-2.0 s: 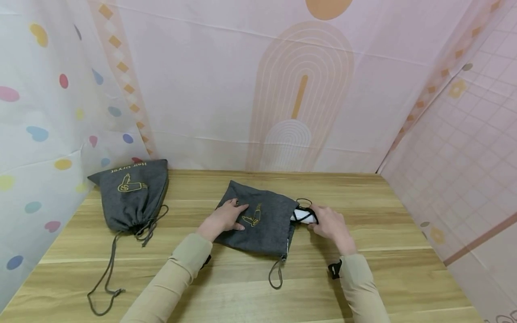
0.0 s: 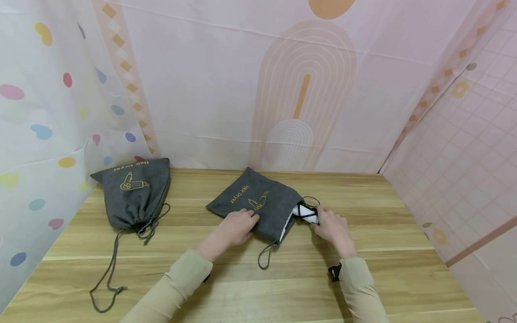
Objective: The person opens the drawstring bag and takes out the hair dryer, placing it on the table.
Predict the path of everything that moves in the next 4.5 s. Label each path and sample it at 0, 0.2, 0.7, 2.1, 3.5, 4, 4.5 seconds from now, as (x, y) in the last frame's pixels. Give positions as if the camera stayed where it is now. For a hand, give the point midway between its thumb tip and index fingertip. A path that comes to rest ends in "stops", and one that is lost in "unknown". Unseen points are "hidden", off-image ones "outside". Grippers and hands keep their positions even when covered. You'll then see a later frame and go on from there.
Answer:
left hand: (242, 226) (243, 224) (237, 222) (234, 216) (253, 230) stops

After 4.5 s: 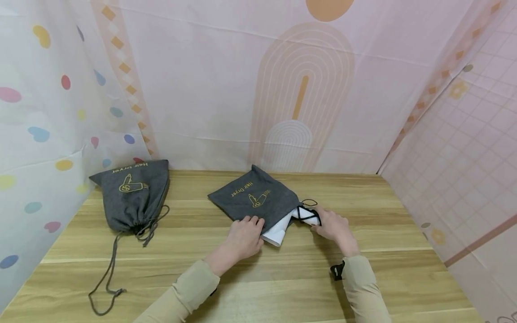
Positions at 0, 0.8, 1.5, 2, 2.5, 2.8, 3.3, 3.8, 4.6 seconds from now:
gray drawstring bag: (255, 199) (256, 199) (255, 199) (254, 199) (255, 200) (256, 201) (256, 201) (257, 203) (266, 206)
white hair dryer: (291, 216) (290, 218) (289, 218) (288, 218) (289, 223) (291, 228) (302, 236) (311, 220) (338, 185)
right hand: (300, 218) (300, 218) (300, 217) (299, 217) (301, 222) (304, 223) (312, 232) (320, 223) (338, 207)

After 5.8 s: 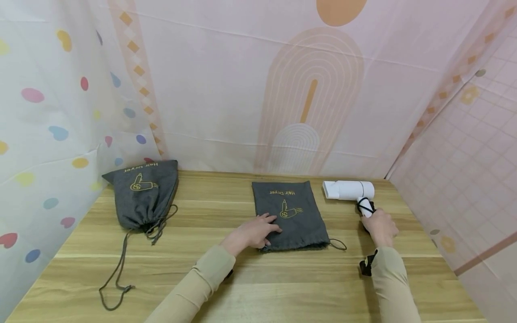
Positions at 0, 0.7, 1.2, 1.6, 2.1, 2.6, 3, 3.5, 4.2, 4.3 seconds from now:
gray drawstring bag: (289, 214) (287, 215) (287, 215) (287, 215) (289, 214) (300, 214) stops
gray drawstring bag: (144, 192) (144, 192) (144, 192) (145, 192) (146, 193) (163, 194) (182, 197) (202, 199) (221, 202) (224, 203)
left hand: (264, 236) (262, 233) (222, 202) (160, 194) (156, 200) (173, 204) (189, 207) (208, 211) (226, 215) (230, 215)
right hand: (357, 219) (289, 214) (282, 228) (282, 229) (285, 228) (294, 227) stops

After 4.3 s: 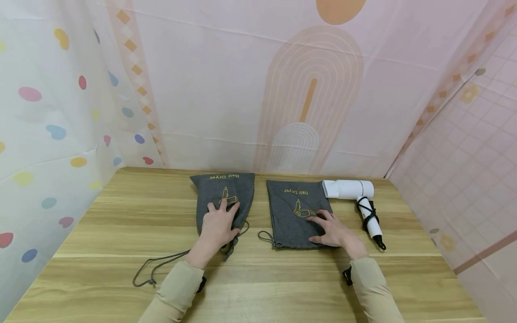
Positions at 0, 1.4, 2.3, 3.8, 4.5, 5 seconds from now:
gray drawstring bag: (224, 203) (240, 204) stops
left hand: (229, 215) (226, 223) (225, 227) (229, 222) (226, 224) (222, 225)
right hand: (294, 227) (294, 227) (237, 232) (238, 225) (240, 224) (245, 222)

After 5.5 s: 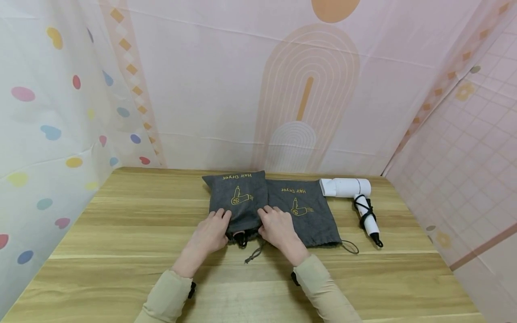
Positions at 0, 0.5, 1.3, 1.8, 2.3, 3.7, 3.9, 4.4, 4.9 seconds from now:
pink hair dryer: (240, 236) (240, 236) (240, 236) (240, 236) (240, 236) (242, 223) (240, 221) hidden hidden
left hand: (216, 225) (209, 225) (206, 226) (206, 226) (208, 222) (232, 231) (226, 229) (220, 231) (219, 232)
right hand: (251, 218) (255, 219) (259, 218) (258, 220) (245, 219) (246, 203) (243, 205) (232, 213) (227, 220)

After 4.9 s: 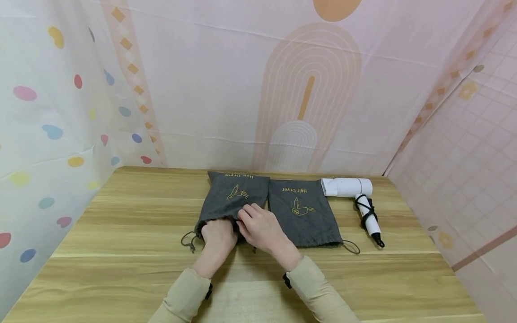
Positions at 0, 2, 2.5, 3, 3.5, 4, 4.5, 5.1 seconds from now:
gray drawstring bag: (234, 199) (229, 216) (229, 216) (233, 217) (236, 218) (239, 218) stops
right hand: (228, 219) (266, 206) (269, 206) (272, 204) (275, 203) (280, 205) stops

